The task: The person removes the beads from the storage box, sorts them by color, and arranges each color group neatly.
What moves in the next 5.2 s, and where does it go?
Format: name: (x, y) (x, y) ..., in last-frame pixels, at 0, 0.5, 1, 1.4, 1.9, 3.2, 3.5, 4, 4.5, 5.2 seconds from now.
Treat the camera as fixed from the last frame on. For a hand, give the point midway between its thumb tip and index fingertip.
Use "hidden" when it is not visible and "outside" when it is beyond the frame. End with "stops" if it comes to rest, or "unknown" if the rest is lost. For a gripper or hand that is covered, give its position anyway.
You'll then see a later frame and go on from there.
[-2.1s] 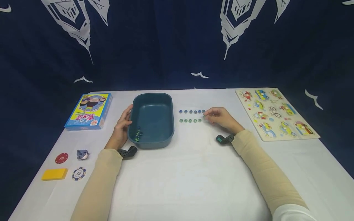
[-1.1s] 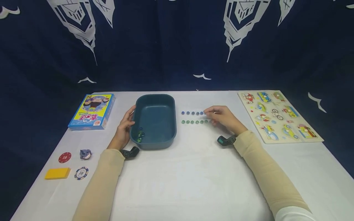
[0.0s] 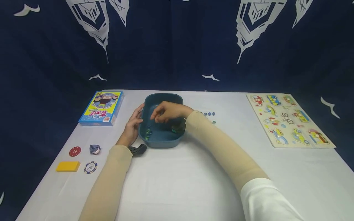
blue glass bead: hidden hidden (148, 128) (152, 120) (182, 105) (218, 113) stops
right hand: (158, 121) (153, 126) (154, 128) (159, 121) (187, 106) (223, 113) (222, 113) (217, 103) (182, 110) (154, 131)

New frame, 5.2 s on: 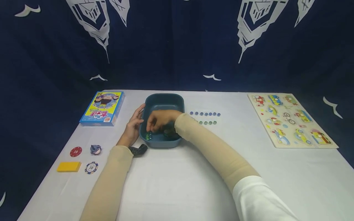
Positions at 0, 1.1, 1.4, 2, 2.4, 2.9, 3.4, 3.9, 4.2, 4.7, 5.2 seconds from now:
blue glass bead: (149, 132) (157, 123) (172, 115) (218, 103) (225, 110) (223, 114) stops
right hand: (155, 131) (162, 124) (177, 116) (221, 104) (230, 110) (228, 115) (227, 115) (228, 112) (222, 104) (180, 111) (157, 125)

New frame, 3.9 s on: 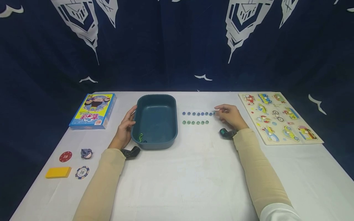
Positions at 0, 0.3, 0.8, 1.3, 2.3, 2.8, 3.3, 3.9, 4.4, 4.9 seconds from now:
green glass bead: hidden hidden hidden hidden (143, 129) (171, 115) (206, 114) (212, 119) (212, 122) (212, 122)
right hand: (219, 111) (213, 104) (171, 112) (149, 126) (148, 129) (175, 116) (209, 115) (217, 121) stops

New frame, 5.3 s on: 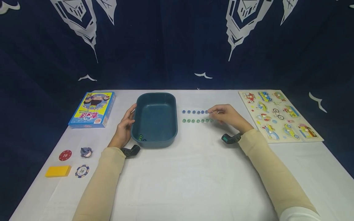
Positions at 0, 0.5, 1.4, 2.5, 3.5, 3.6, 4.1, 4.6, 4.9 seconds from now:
green glass bead: hidden hidden (141, 135) (154, 120) (215, 114) (216, 116) (217, 120) stops
right hand: (212, 114) (179, 113) (146, 133) (159, 121) (219, 115) (220, 117) (221, 121) (220, 121) (219, 113)

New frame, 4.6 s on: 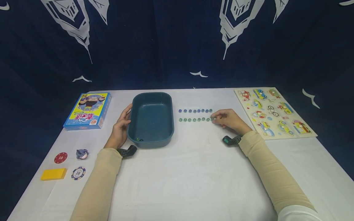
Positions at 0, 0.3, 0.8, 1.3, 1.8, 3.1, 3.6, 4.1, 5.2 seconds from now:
blue glass bead: (141, 140) (141, 140) (141, 140) (141, 140) (139, 139) (161, 117) (204, 97) (219, 104) (214, 110)
right hand: (216, 119) (215, 112) (169, 113) (146, 132) (144, 140) (168, 118) (208, 99) (223, 104) (222, 104)

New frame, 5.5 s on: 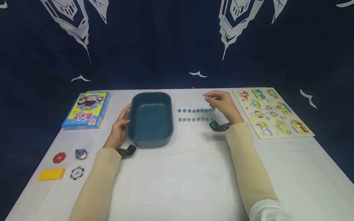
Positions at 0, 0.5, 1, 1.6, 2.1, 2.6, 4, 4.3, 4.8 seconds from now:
green glass bead: hidden hidden hidden (139, 139) (141, 134) (162, 119) (216, 117) stops
right hand: (208, 98) (163, 114) (144, 132) (145, 141) (146, 135) (167, 121) (221, 118) stops

